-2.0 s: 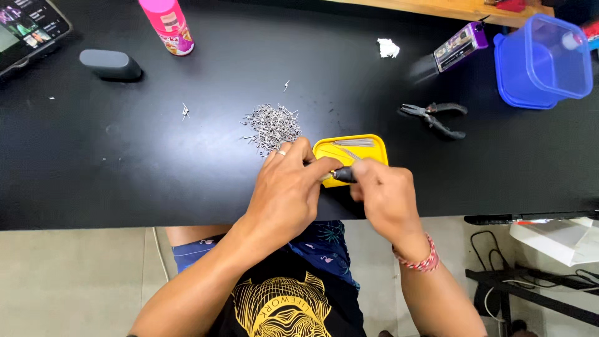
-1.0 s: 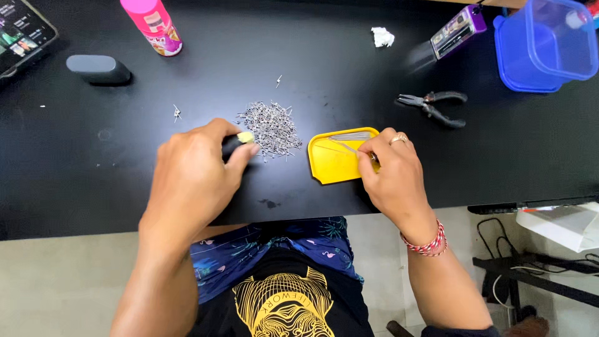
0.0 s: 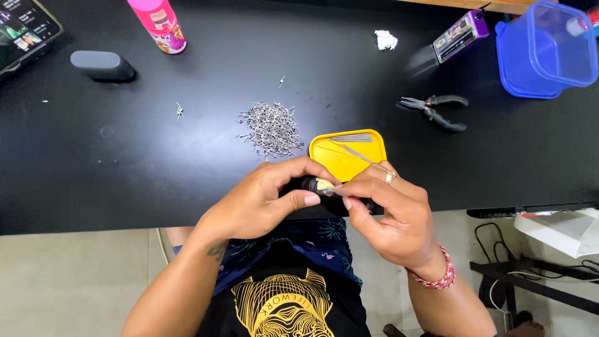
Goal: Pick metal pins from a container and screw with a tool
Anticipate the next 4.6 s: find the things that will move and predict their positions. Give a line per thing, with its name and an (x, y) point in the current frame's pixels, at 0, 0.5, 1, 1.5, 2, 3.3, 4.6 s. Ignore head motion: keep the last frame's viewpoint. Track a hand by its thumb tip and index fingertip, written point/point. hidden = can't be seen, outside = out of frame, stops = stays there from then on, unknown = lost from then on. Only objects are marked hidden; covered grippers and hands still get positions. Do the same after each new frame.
black tool with pale yellow tip: (311, 185) (298, 175) (310, 184) (321, 181) (321, 174) (241, 141) (306, 185)
black-handled twisting tool: (365, 203) (347, 176) (343, 181) (343, 179) (345, 172) (379, 163) (359, 207)
thin metal pin: (332, 189) (324, 171) (326, 193) (328, 187) (330, 172) hidden hidden
thin metal pin: hidden hidden hidden hidden hidden (355, 150) (336, 180)
left hand: (319, 196)/(334, 183) (309, 185)/(315, 171) (312, 191)/(322, 179) (315, 181)/(332, 177) (312, 174)/(331, 172) (254, 148)/(232, 144) (322, 196)/(326, 172)
right hand: (349, 194)/(340, 196) (346, 186)/(347, 173) (345, 187)/(348, 177) (356, 162)/(350, 203) (334, 180)/(344, 157) (368, 155)/(367, 154) (338, 195)/(332, 191)

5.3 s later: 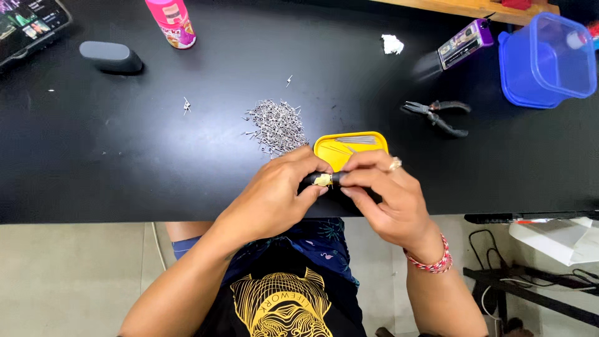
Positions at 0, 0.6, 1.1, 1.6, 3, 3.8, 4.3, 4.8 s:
black tool with pale yellow tip: (315, 179) (327, 183) (327, 175) (327, 171) (322, 180) (314, 177) (320, 176) (330, 179)
black-handled twisting tool: (348, 180) (349, 181) (350, 172) (351, 170) (383, 201) (360, 198) (353, 172) (350, 178)
thin metal pin: (332, 182) (334, 189) (335, 173) (336, 169) hidden hidden hidden hidden
thin metal pin: hidden hidden hidden hidden (349, 188) (337, 175) stops
left hand: (321, 187)/(328, 174) (324, 179)/(339, 177) (323, 172)/(336, 173) (322, 171)/(336, 167) (327, 190)/(346, 172) (326, 185)/(336, 172) (327, 183)/(333, 171) (323, 184)/(341, 165)
right hand: (346, 185)/(343, 183) (363, 158)/(353, 210) (341, 175)/(351, 158) (344, 175)/(352, 160) (362, 187)/(365, 192) (338, 185)/(336, 184) (354, 180)/(349, 180) (362, 166)/(368, 206)

